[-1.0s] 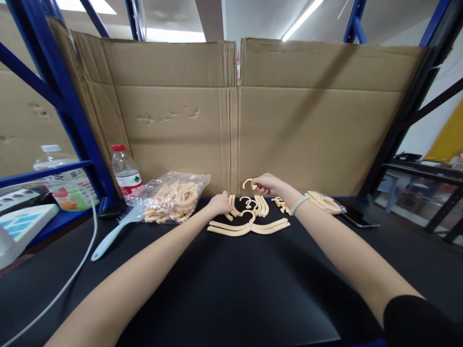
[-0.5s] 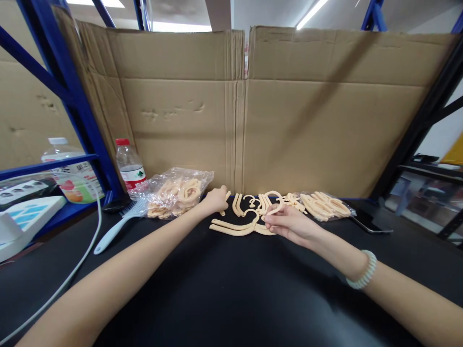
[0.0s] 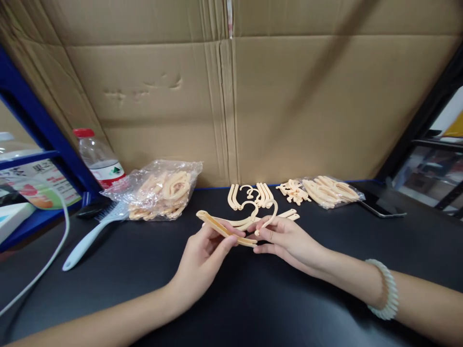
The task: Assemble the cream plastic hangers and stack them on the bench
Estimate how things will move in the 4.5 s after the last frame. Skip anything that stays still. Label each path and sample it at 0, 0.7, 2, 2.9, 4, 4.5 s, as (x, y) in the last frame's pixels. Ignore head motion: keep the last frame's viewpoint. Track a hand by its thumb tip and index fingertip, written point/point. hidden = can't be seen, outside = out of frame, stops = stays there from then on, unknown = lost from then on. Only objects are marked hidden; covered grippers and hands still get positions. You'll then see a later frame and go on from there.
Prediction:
cream plastic hanger hook: (273, 212) (265, 218) (264, 219) (269, 218) stops
cream plastic hanger arm: (224, 230) (226, 235) (225, 237) (226, 237) (226, 246) (226, 234)
left hand: (233, 234)/(235, 231) (238, 243)/(241, 238) (239, 244)/(239, 240) (243, 242)/(237, 238) (244, 251)/(245, 249) (242, 233)/(236, 230)
right hand: (258, 232)/(259, 232) (257, 238)/(257, 241) (255, 235)/(258, 241) (255, 235)/(263, 240) stops

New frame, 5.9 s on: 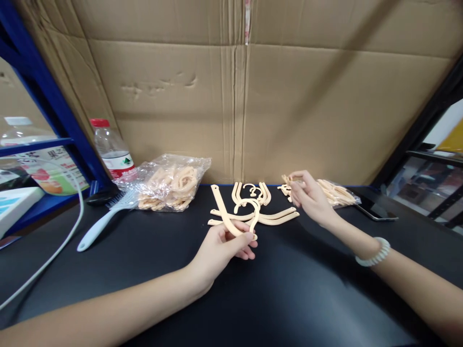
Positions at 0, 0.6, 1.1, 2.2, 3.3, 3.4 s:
cream plastic hanger hook: (255, 207) (253, 207) (251, 211) (245, 224) (244, 197) (256, 189)
cream plastic hanger arm: (289, 183) (260, 194) (259, 203) (270, 215) (280, 218) (287, 214)
left hand: (259, 234)/(253, 234) (259, 233)/(253, 233) (262, 237)/(255, 235) (260, 245)/(252, 245) (245, 219)/(235, 220) (238, 211)/(229, 213)
right hand: (290, 182)/(288, 182) (273, 213)/(273, 213) (265, 223)/(264, 227) (257, 237)/(259, 241) (278, 217)/(282, 218) (288, 212)/(291, 210)

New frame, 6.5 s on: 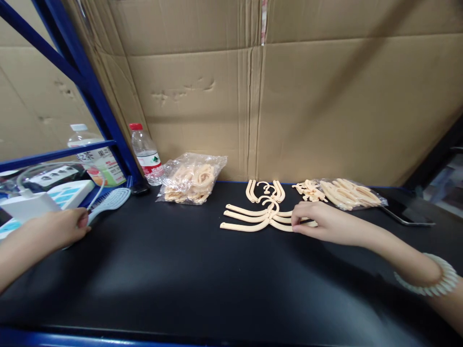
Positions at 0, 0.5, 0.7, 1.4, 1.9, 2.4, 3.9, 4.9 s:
cream plastic hanger arm: (245, 228) (245, 228) (245, 228) (245, 228) (245, 228) (249, 221) stops
light blue hairbrush: (99, 209) (110, 201) (113, 198) (122, 192) (124, 191) stops
cream plastic hanger hook: (267, 191) (267, 191) (267, 191) (267, 191) (267, 191) (267, 191) (271, 186) (290, 182)
cream plastic hanger arm: (248, 192) (248, 192) (248, 192) (248, 192) (248, 192) (248, 192) (247, 188) (253, 206)
right hand: (294, 226)/(297, 231) (293, 227)/(296, 232) (293, 225)/(296, 231) (292, 224)/(295, 231) (294, 217)/(296, 223) (300, 215)/(301, 213) (264, 184)/(269, 186) (279, 202)/(283, 201)

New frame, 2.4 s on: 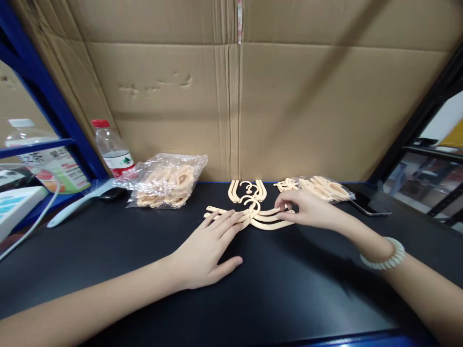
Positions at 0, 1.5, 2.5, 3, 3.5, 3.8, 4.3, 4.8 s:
cream plastic hanger hook: (250, 190) (253, 187) (267, 184) (262, 205) (258, 210) (258, 209) (263, 208) (261, 213)
cream plastic hanger arm: (231, 192) (229, 191) (232, 209) (223, 225) (224, 231) (223, 234) (224, 228) (225, 227)
left hand: (239, 258)/(248, 229) (233, 188)/(229, 186) (239, 207)/(237, 205) (231, 230)/(230, 227) (233, 235)/(234, 233) (234, 239)/(235, 236) (235, 231)/(231, 232) (240, 230)/(234, 228)
right hand: (278, 215)/(279, 214) (246, 185)/(252, 187) (257, 204)/(261, 202) (256, 225)/(255, 230) (256, 229)/(254, 232) (254, 228)/(256, 233) (254, 231)/(258, 233) (248, 237)/(251, 238)

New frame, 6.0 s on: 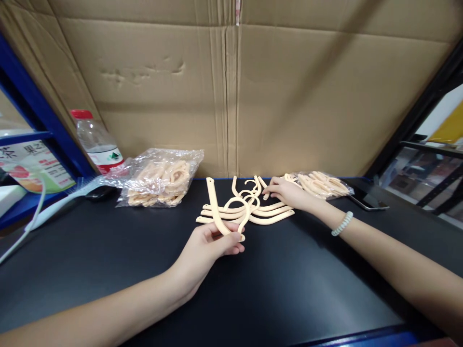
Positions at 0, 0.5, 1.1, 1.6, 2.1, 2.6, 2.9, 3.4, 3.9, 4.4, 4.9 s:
cream plastic hanger hook: (245, 204) (243, 203) (244, 203) (242, 204) (236, 208) (236, 216) (236, 219) (235, 219) (232, 220) (234, 220) (233, 211)
cream plastic hanger arm: (265, 187) (285, 176) (265, 188) (257, 194) (253, 207) (253, 210) (248, 215) (252, 214) (253, 218) (249, 223) (236, 214)
left hand: (245, 234)/(243, 233) (245, 232)/(241, 231) (247, 233)/(241, 231) (246, 233)/(242, 232) (245, 233)/(241, 231) (249, 241)/(242, 240) (250, 247)/(240, 244) (248, 246)/(238, 242) (245, 245)/(236, 241) (245, 244)/(233, 241) (245, 240)/(236, 241)
right hand: (271, 193)/(264, 196) (284, 179)/(282, 177) (278, 189)/(271, 187) (256, 220)/(257, 212) (247, 233)/(244, 230) (246, 236)/(242, 231) (244, 240)/(239, 233) (246, 240)/(241, 232) (242, 244)/(241, 235) (241, 248)/(242, 243) (237, 246)/(243, 235)

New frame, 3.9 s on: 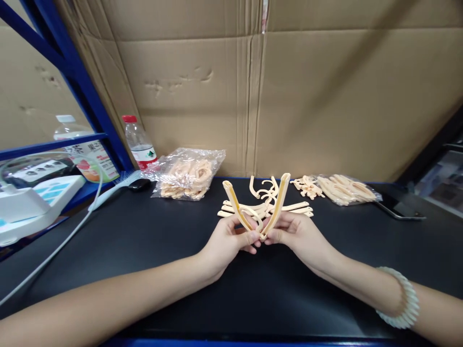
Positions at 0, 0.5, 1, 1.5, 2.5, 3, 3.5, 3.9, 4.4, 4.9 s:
cream plastic hanger arm: (233, 211) (233, 211) (233, 211) (233, 211) (233, 211) (247, 215) (248, 210) stops
cream plastic hanger hook: (254, 213) (256, 213) (254, 204) (246, 191) (264, 202) (265, 201) (267, 199) stops
cream plastic hanger arm: (239, 213) (237, 214) (240, 213) (220, 209) (245, 226) (245, 223) (246, 216) stops
cream plastic hanger arm: (278, 208) (275, 214) (262, 205) (279, 209) (290, 226) (287, 225) (285, 221) stops
left hand: (266, 236)/(257, 232) (266, 235)/(254, 232) (266, 231)/(257, 232) (251, 213)/(243, 218) (240, 212)/(244, 205) (241, 234)/(267, 222) (260, 243)/(264, 217) (261, 244)/(263, 215) unknown
right hand: (263, 234)/(262, 227) (262, 238)/(263, 234) (259, 235)/(264, 227) (286, 200)/(287, 199) (311, 223)/(315, 223) (286, 226)/(278, 206) (290, 216)/(279, 202) stops

